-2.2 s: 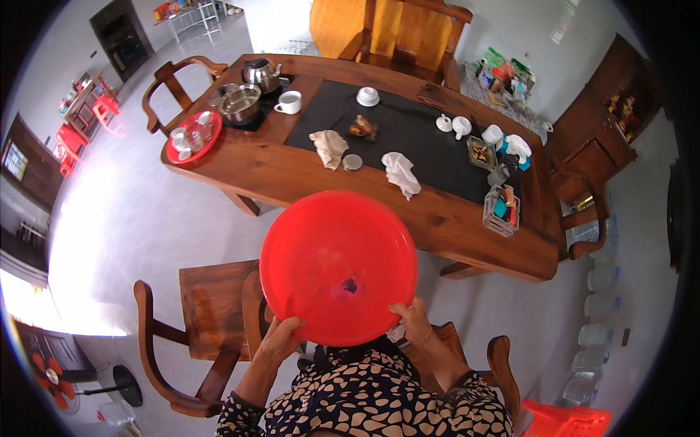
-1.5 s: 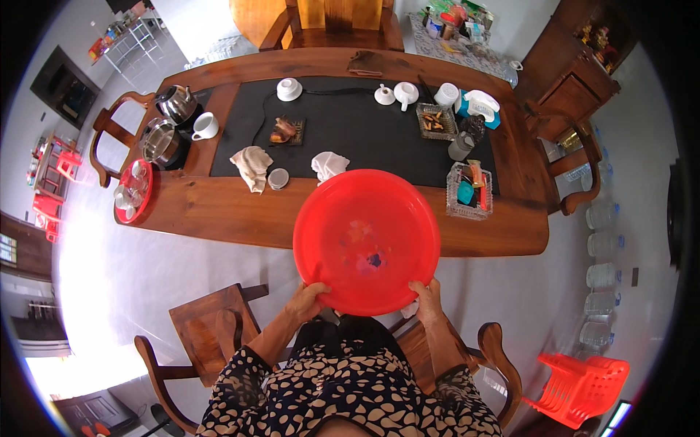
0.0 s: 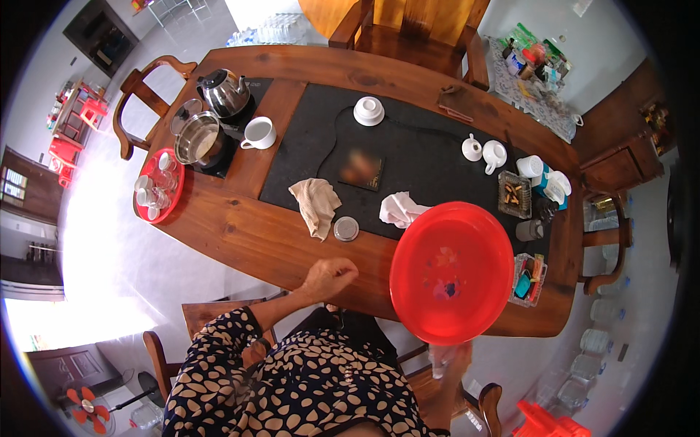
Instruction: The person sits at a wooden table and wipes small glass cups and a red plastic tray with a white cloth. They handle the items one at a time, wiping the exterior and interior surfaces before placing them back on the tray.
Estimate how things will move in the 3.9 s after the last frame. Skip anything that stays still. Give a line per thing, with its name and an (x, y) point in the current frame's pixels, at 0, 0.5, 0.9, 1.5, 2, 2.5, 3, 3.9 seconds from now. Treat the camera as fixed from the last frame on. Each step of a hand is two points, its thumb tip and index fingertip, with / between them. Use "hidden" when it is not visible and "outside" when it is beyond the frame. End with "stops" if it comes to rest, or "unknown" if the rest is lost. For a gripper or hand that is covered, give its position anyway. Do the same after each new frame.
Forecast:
beige cloth: (316, 205) (319, 208) (319, 210) (262, 225) (254, 216) (206, 192) (225, 209) (195, 186)
greyish white cloth: (441, 358) (380, 327) (360, 285) (343, 275) (331, 270) (343, 276) stops
left hand: (355, 276)/(355, 267) (309, 206)/(308, 190) (311, 209)/(303, 200) (248, 219)/(253, 208) (249, 222)/(256, 204) (184, 210)/(208, 197) (177, 189)/(164, 177) (162, 185)/(155, 170)
right hand: (461, 346)/(461, 336) (375, 336)/(385, 314) (349, 288)/(361, 264) (357, 257)/(354, 247) (306, 267)/(314, 243) (210, 195)/(218, 182) (223, 213)/(228, 196) (190, 180)/(198, 167)

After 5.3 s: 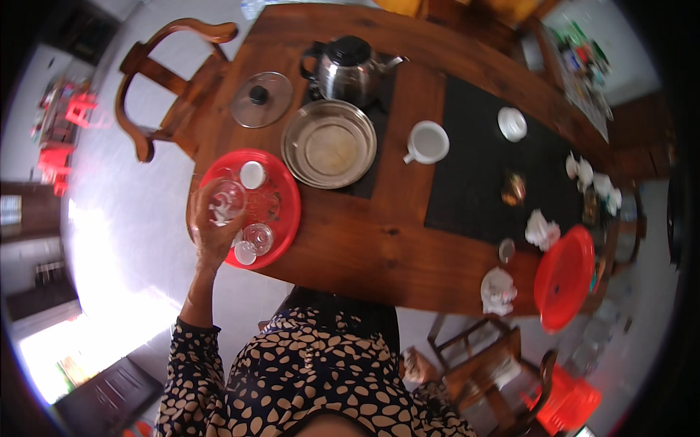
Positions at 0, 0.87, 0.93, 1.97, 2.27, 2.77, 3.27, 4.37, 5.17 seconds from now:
beige cloth: hidden hidden hidden (289, 237) (282, 249) (300, 251) (322, 254) (474, 240) (465, 250)
greyish white cloth: (498, 292) (498, 292) (498, 292) (498, 292) (498, 292) (498, 292) (498, 292) (498, 292) (393, 279)
clear glass pitcher cup: (224, 203) (238, 195) (241, 196) (290, 227) (285, 238) (306, 249) (307, 249) (381, 234) (351, 272)
left hand: (241, 214)/(223, 184) (255, 204)/(232, 172) (260, 207)/(233, 175) (319, 228)/(281, 203) (316, 248)/(282, 214) (327, 257)/(300, 231) (314, 249)/(314, 224) (396, 244)/(384, 216) (379, 285)/(355, 249)
right hand: (414, 348)/(411, 354) (429, 316)/(424, 321) (432, 317)/(427, 321) (312, 241)/(287, 226) (311, 253)/(278, 242) (323, 258)/(304, 253) (323, 265)/(322, 227) (460, 253)/(484, 234) (386, 273)/(384, 246)

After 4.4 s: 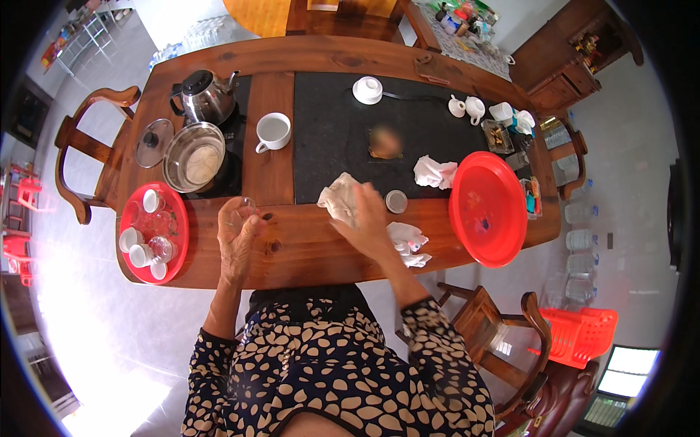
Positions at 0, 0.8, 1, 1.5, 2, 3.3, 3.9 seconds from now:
greyish white cloth: (408, 244) (229, 230) (197, 220) (198, 254) (189, 254) (180, 232) (202, 247)
clear glass pitcher cup: (243, 215) (210, 243) (196, 250) (186, 252) (182, 245) (191, 265) (168, 234)
left hand: (254, 218)/(243, 200) (231, 248)/(209, 224) (218, 254)/(193, 233) (198, 259)/(181, 227) (197, 253)/(186, 231) (181, 269)/(191, 262) (165, 245)/(170, 241)
right hand: (337, 217)/(353, 190) (227, 233)/(227, 214) (200, 208)/(199, 209) (206, 260)/(191, 237) (201, 259)/(181, 236) (177, 222)/(178, 211) (200, 258)/(200, 221)

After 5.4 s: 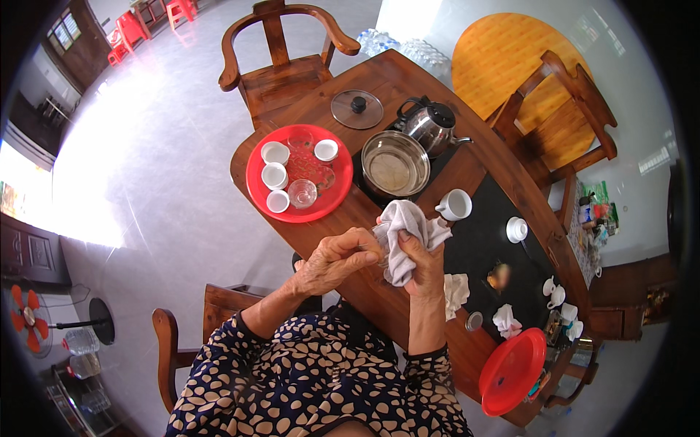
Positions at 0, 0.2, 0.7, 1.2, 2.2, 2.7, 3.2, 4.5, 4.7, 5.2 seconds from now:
greyish white cloth: (407, 235) (412, 227) (400, 251) (397, 270) (429, 267) (422, 287) (463, 288) (473, 289) stops
pinkish white cloth: (506, 320) (506, 320) (506, 320) (506, 320) (506, 320) (506, 320) (506, 320) (370, 228) (365, 222) (409, 224)
clear glass pitcher cup: (387, 260) (387, 248) (393, 259) (384, 228) (409, 261) (396, 257) (408, 255) (359, 205) (355, 208) (359, 217)
left hand: (375, 257)/(378, 259) (373, 259)/(378, 261) (377, 257)/(381, 261) (366, 231)/(371, 230) (396, 279)/(421, 246) (382, 266)/(405, 240) (397, 269)/(419, 239) (367, 225)/(365, 190) (359, 224)/(361, 193) (370, 244)/(361, 200)
right hand: (399, 231)/(399, 210) (406, 223)/(405, 209) (408, 241)/(404, 222) (391, 263)/(394, 243) (415, 282)/(414, 261) (407, 296)/(408, 277) (445, 301)/(464, 284) (370, 217)/(362, 198) (367, 229)/(367, 217) (415, 209)/(415, 214)

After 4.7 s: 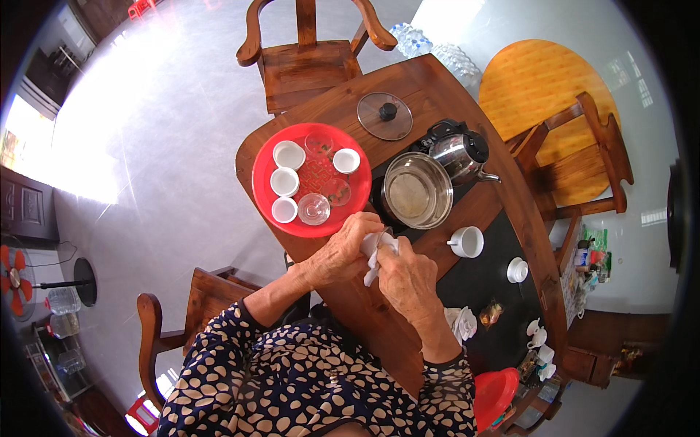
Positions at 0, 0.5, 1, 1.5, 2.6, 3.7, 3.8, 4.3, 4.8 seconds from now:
pinkish white cloth: (377, 252) (428, 277) (403, 265) (357, 278) (371, 289) (377, 291) stops
clear glass pitcher cup: (372, 240) (377, 257) (383, 256) (345, 223) (417, 191) stops
small clear glass cup: (338, 192) (338, 192) (338, 192) (338, 192) (338, 192) (338, 192) (338, 192) (338, 192) (350, 211)
left hand: (371, 255)/(382, 228) (381, 286)/(381, 237) (395, 288)/(386, 230) (358, 239)/(346, 208) (416, 201)/(425, 179) (318, 227)/(312, 196) (322, 231)/(307, 192) (257, 201)/(255, 196) (248, 212)/(243, 205)
right hand: (380, 263)/(382, 250) (438, 265)/(437, 268) (424, 254)/(410, 234) (375, 286)/(377, 273) (379, 298)/(381, 286) (350, 226)/(350, 210) (345, 216)/(345, 201) (345, 217)/(344, 205) (351, 233)/(353, 224)

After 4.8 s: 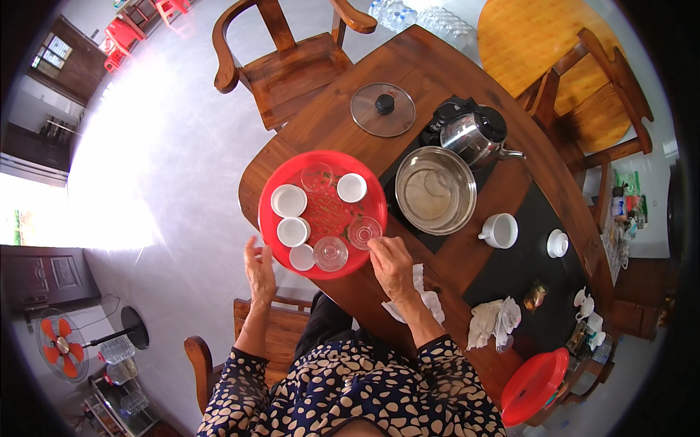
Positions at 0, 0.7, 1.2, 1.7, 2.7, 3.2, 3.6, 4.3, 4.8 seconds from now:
pinkish white cloth: (418, 302) (414, 300) (432, 314) (432, 314) (411, 326) (454, 339) (428, 368) (424, 375) (397, 397)
clear glass pitcher cup: (437, 182) (437, 182) (438, 181) (462, 207) (448, 249) stops
small clear glass cup: (364, 232) (384, 277) (414, 305) (403, 307) (377, 311) (412, 336) (411, 350) (406, 367) (367, 358)
stainless steel pot: (435, 190) (435, 190) (434, 190) (461, 220) (445, 262) stops
left hand: (265, 247)/(259, 240) (367, 256)/(385, 253) (419, 319)/(425, 275) (410, 319)/(415, 305) (367, 309)/(377, 289) (406, 338)/(412, 292) (415, 348)/(423, 299) (409, 371)/(413, 323) (389, 367)/(391, 314)
right hand: (373, 249)/(372, 241) (426, 286)/(443, 265) (443, 211)/(437, 212) (474, 249)/(466, 241) (429, 316)/(440, 301) (451, 326)/(460, 309) (422, 347)/(421, 337) (410, 353)/(405, 343) (405, 370)/(404, 357)

